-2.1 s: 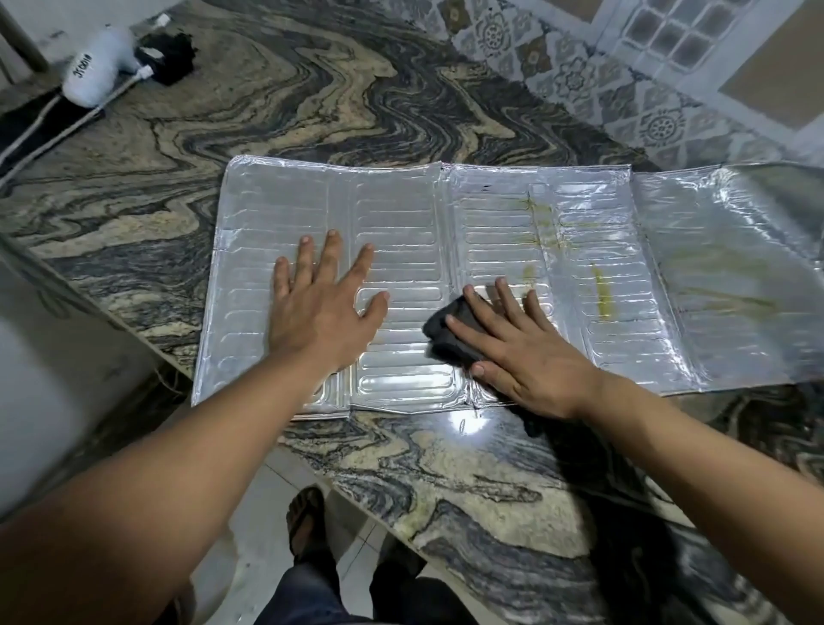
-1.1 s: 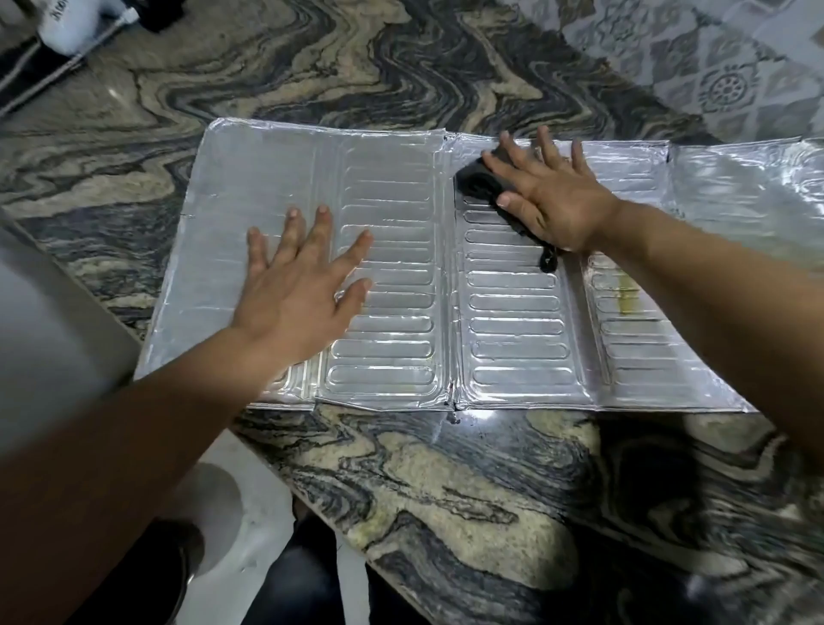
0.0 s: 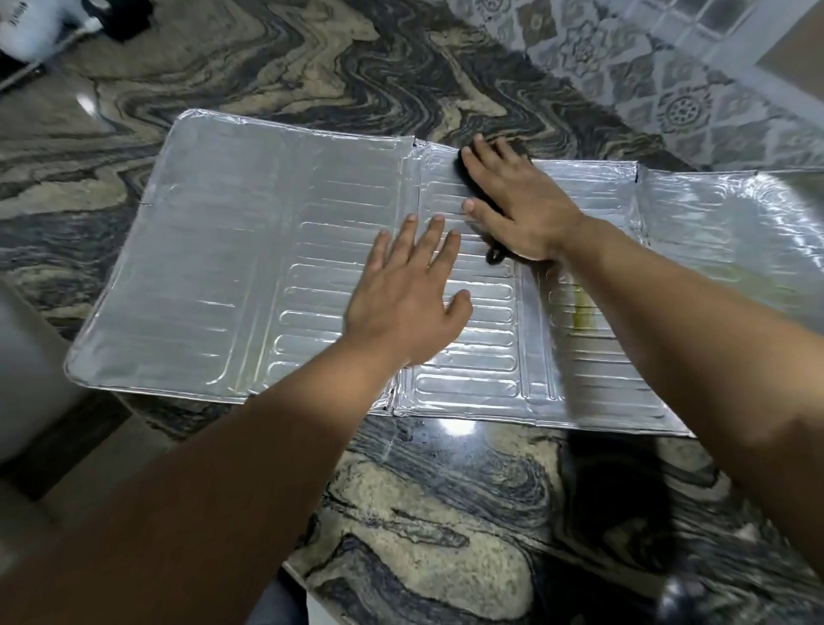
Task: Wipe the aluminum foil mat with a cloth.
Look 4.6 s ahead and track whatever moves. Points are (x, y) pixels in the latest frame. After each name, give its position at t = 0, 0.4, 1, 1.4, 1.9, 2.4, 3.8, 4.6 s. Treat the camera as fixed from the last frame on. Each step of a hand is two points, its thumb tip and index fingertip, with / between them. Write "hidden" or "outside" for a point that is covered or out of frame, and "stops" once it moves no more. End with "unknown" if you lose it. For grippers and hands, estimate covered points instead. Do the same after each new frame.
black cloth with red lining: (498, 191) (532, 212) (563, 343) (564, 312) (595, 206) (652, 289) (686, 226) (780, 370)
left hand: (466, 286)/(452, 226) (468, 287)/(455, 225) (467, 289)/(456, 227) (468, 290)/(459, 229) (468, 290)/(458, 227) (471, 291)/(462, 229) (471, 293)/(466, 232) (469, 295)/(467, 235)
right hand: (466, 203)/(468, 154) (483, 204)/(509, 170) (511, 343)/(546, 296) (514, 312)/(542, 264) (552, 198)/(573, 165) (592, 268)/(641, 242) (630, 187)/(685, 185) (736, 323)/(801, 329)

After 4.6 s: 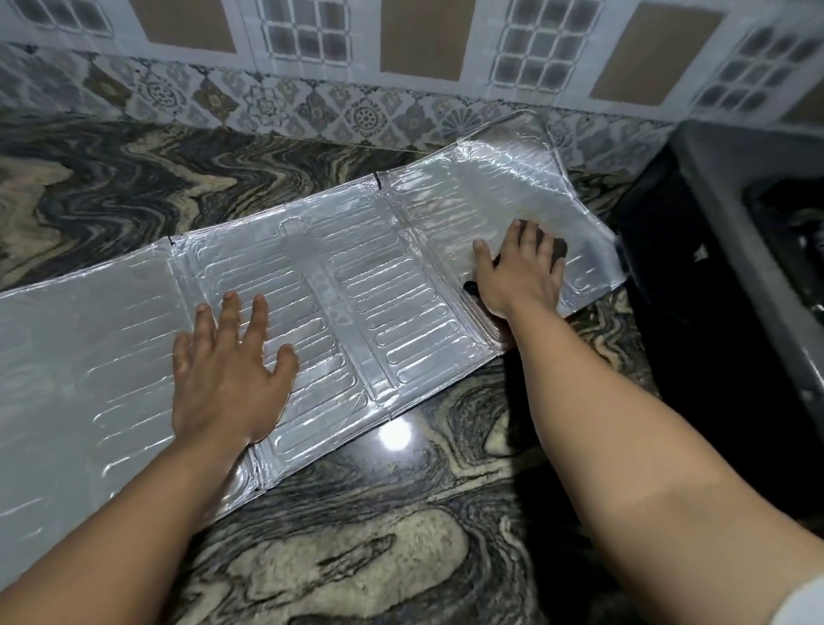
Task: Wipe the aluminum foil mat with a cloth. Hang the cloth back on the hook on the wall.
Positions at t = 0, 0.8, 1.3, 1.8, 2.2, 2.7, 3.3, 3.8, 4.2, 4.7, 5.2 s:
black cloth with red lining: (525, 255) (543, 227) (478, 180) (466, 203) (472, 201) (487, 189) (379, 207) (261, 243) (317, 263) (410, 197) (551, 29)
left hand: (285, 342)/(256, 295) (284, 343)/(258, 297) (287, 345)/(259, 295) (286, 345)/(260, 298) (286, 344)/(260, 296) (268, 323)/(275, 313) (275, 70)/(320, 131) (150, 30)/(217, 63) (216, 84)/(250, 20) (297, 110)/(381, 108) outside
right hand: (480, 242)/(521, 222) (473, 199)/(537, 200) (430, 168)/(455, 157) (464, 213)/(437, 185) (466, 225)/(480, 193) (488, 207)/(488, 185) (466, 140)/(400, 172) (228, 66)/(311, 117) (374, 287)/(362, 136) (549, 184)/(471, 122) (614, 5)/outside

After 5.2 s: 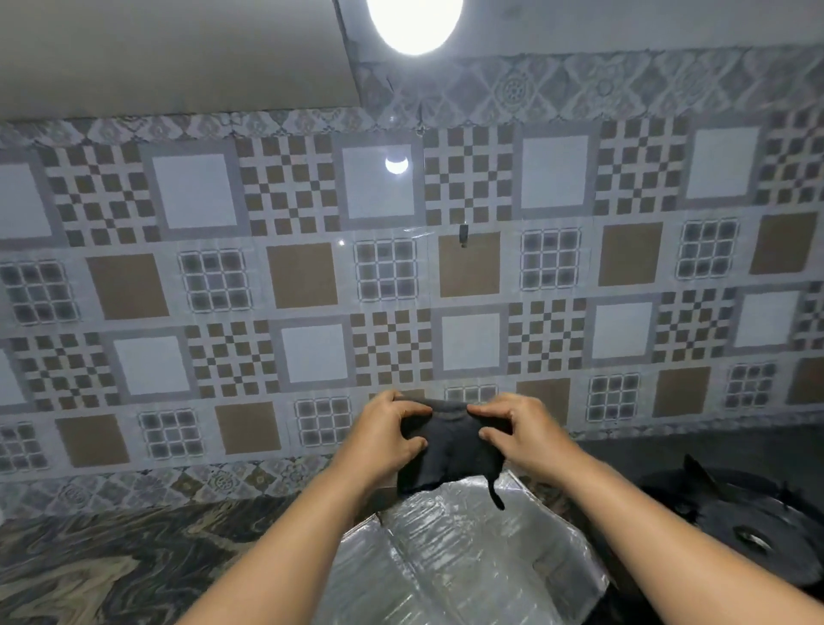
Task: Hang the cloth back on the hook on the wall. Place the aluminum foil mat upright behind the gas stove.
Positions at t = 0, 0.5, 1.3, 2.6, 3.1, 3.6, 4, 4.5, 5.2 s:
black cloth with red lining: (452, 446) (472, 290) (467, 256) (462, 267) stops
folding aluminum foil mat: (380, 586) (380, 586) (380, 586) (380, 586) (380, 586) outside outside outside outside
left hand: (428, 436)/(431, 401) (450, 287)/(453, 255) (441, 259)/(446, 232) outside/(243, 603) outside outside outside outside outside
right hand: (479, 429)/(466, 404) (501, 275)/(489, 255) (493, 246)/(479, 234) (414, 607)/(401, 557) outside/(364, 598) (370, 557)/(359, 514) (375, 524)/(358, 517) (326, 460)/(321, 446) (260, 450)/(258, 438)

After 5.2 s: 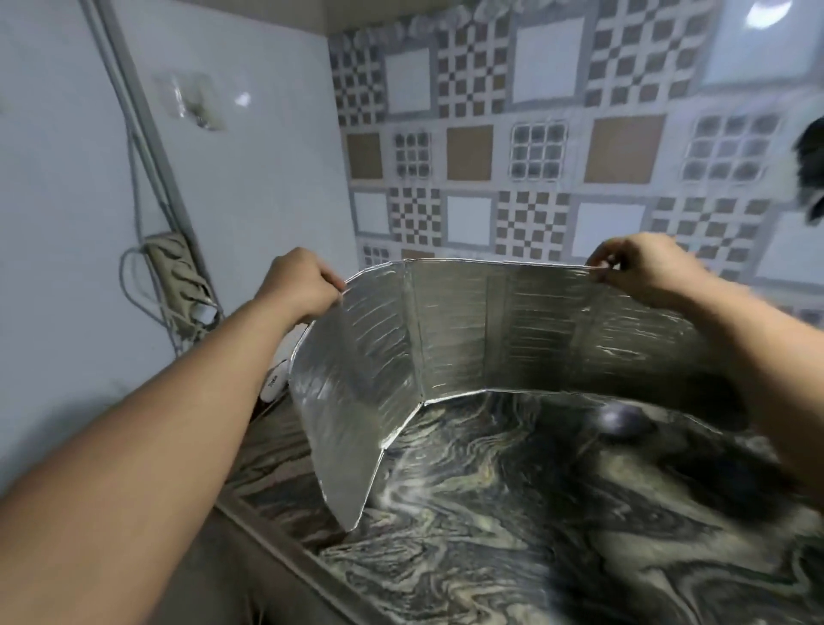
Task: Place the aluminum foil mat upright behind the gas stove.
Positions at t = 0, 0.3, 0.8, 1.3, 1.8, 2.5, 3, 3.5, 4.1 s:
folding aluminum foil mat: (494, 329) (485, 354) (488, 360) (521, 361) (639, 327) outside outside outside outside
left hand: (334, 300)/(350, 290) (338, 305)/(351, 298) (336, 309)/(346, 300) (362, 296)/(367, 289) (469, 272)/(471, 261) (697, 275)/(682, 264) outside outside outside
right hand: (593, 276)/(590, 269) (575, 297)/(573, 286) (735, 356)/(700, 343) outside/(754, 312) outside outside outside outside outside

